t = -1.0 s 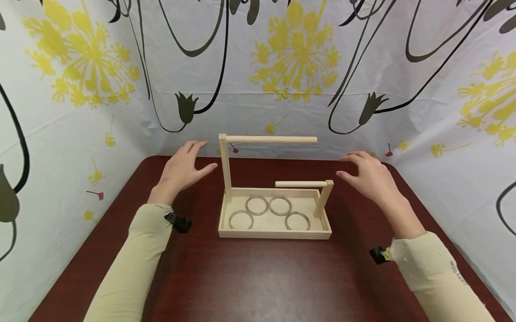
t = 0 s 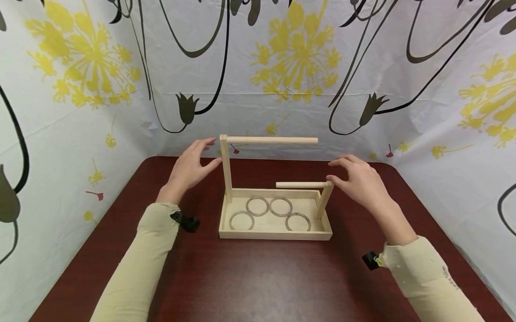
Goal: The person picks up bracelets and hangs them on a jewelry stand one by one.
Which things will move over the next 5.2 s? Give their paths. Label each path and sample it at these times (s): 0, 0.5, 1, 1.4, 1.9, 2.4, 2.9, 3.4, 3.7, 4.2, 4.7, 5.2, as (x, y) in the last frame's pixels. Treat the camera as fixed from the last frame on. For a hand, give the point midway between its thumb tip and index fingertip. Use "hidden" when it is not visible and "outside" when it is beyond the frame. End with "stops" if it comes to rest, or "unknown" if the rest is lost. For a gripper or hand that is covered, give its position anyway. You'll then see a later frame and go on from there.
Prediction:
right hand: (333, 171) (327, 173) (318, 176) (311, 179) (299, 184) (283, 189) (268, 198) (256, 207) (251, 212) (243, 218) (240, 219) (239, 212)

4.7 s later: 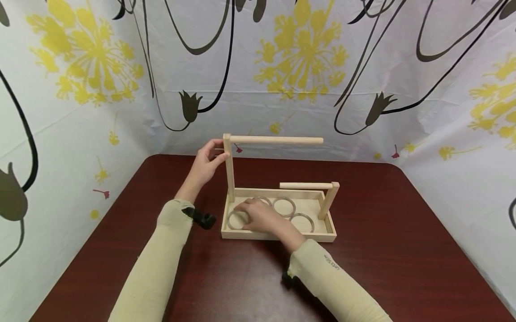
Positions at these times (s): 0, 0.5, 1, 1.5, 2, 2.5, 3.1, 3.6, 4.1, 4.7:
translucent pale pink bangle: (239, 220) (241, 214) (241, 209) (244, 202) (259, 186) (280, 174) (304, 159) (315, 154) (323, 150) (319, 148)
right hand: (243, 220) (242, 213) (243, 208) (246, 199) (262, 185) (284, 173) (309, 160) (321, 154) (329, 150) (325, 148)

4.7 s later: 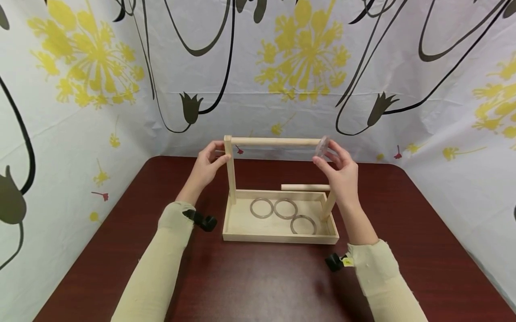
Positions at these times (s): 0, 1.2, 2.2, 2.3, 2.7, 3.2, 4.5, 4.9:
translucent pale pink bangle: (321, 148) (285, 148) (281, 150) stops
right hand: (327, 149) (292, 153) (292, 154) (293, 155) (297, 156) (296, 162) (275, 182) (271, 186)

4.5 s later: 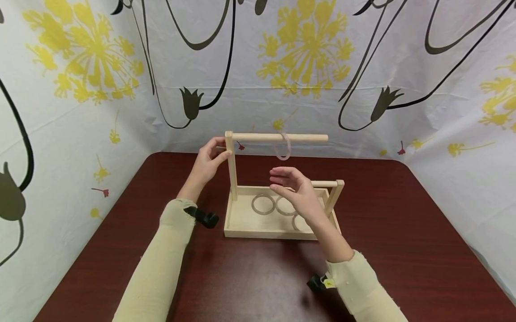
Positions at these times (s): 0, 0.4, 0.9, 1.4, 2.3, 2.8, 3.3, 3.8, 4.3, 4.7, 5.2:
translucent pale pink bangle: (263, 204) (263, 204) (263, 204) (263, 204) (263, 204) (254, 204) (255, 207) (254, 206) stops
right hand: (277, 178) (272, 183) (265, 193) (263, 198) (269, 194) (262, 199) (255, 206) stops

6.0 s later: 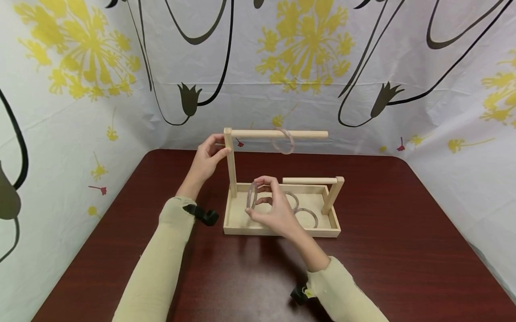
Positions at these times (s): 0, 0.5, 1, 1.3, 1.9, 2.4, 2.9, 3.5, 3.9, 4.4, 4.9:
translucent pale pink bangle: (252, 198) (261, 194) (279, 181) (291, 170) (315, 153) (323, 144) (325, 138) (319, 133) (311, 137) (303, 140) (307, 141)
right hand: (256, 196) (265, 192) (282, 179) (296, 170) (321, 151) (328, 141) (329, 135) (323, 129) (324, 130) (319, 133) (319, 133)

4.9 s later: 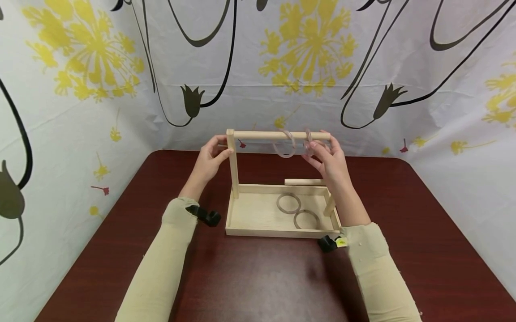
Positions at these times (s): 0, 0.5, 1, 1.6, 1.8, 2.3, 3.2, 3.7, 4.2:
right hand: (321, 135) (321, 136) (327, 139) (340, 142) (343, 144) (343, 152) (338, 176) (338, 182) (338, 187)

